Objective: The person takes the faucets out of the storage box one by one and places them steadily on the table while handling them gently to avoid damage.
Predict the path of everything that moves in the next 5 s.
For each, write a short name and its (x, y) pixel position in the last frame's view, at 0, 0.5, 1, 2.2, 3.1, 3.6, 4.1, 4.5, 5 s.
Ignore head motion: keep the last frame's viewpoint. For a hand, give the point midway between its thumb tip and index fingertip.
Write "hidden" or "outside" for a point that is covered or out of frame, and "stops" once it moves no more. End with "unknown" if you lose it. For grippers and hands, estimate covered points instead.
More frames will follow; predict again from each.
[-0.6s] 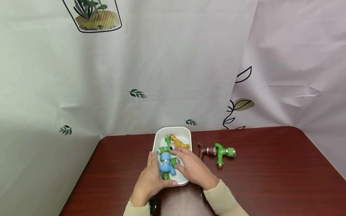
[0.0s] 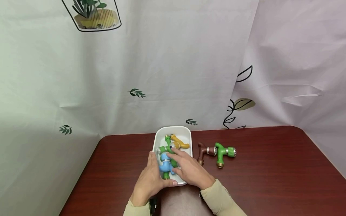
blue faucet: (166, 164) (166, 164) (167, 165) (171, 171) (175, 160) (179, 155) (187, 150) (197, 145) (203, 144)
right hand: (167, 164) (165, 167) (164, 168) (167, 167) (174, 158) (180, 153) (189, 147) (200, 142) (207, 141)

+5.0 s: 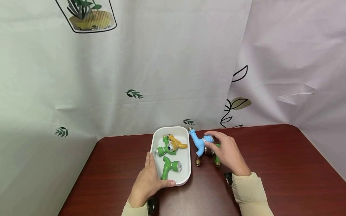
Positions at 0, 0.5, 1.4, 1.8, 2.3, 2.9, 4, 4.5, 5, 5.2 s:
blue faucet: (201, 143) (201, 143) (211, 144) (217, 145) (224, 145) (230, 148) (237, 153) (239, 156) stops
right hand: (204, 140) (205, 140) (216, 142) (222, 143) (228, 143) (233, 148) (240, 154) (243, 157) stops

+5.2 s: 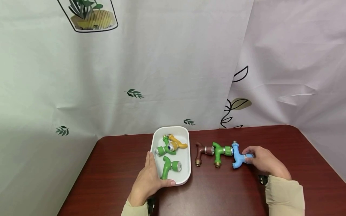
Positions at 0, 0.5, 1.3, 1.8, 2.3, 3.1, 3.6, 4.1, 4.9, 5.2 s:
right hand: (245, 159) (245, 160) (245, 160) (243, 156) (241, 150) (237, 144) (231, 141) (224, 140) (205, 145) (198, 149)

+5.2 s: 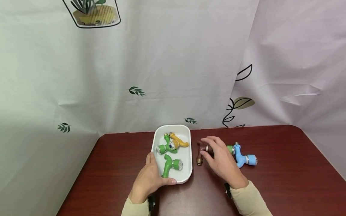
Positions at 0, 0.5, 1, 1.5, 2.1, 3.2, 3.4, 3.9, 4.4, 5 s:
right hand: (200, 148) (189, 155) (179, 163) (173, 167) (172, 170) (171, 171) (170, 170) (173, 170) (172, 169) (171, 167)

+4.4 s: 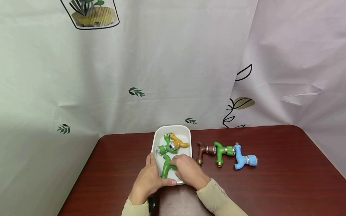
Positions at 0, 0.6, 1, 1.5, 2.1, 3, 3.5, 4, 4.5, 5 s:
green faucet: (168, 164) (168, 163) (169, 159) (169, 157) (171, 158) (177, 160) (181, 162) (187, 166) (195, 170) (201, 167)
right hand: (172, 170) (171, 168) (172, 165) (173, 164) (176, 164) (184, 167) (187, 168) (193, 172) (201, 176) (207, 174)

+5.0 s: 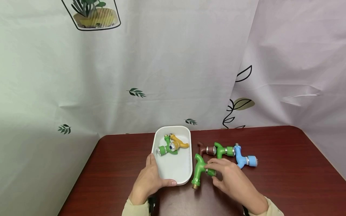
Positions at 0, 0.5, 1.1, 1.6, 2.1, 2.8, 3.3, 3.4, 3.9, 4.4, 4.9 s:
green faucet: (201, 167) (205, 168) (207, 169) stops
right hand: (208, 174) (211, 172) (213, 174) (214, 175) (215, 175) (214, 176) (214, 177) (214, 177) (213, 174) (213, 169) (211, 168)

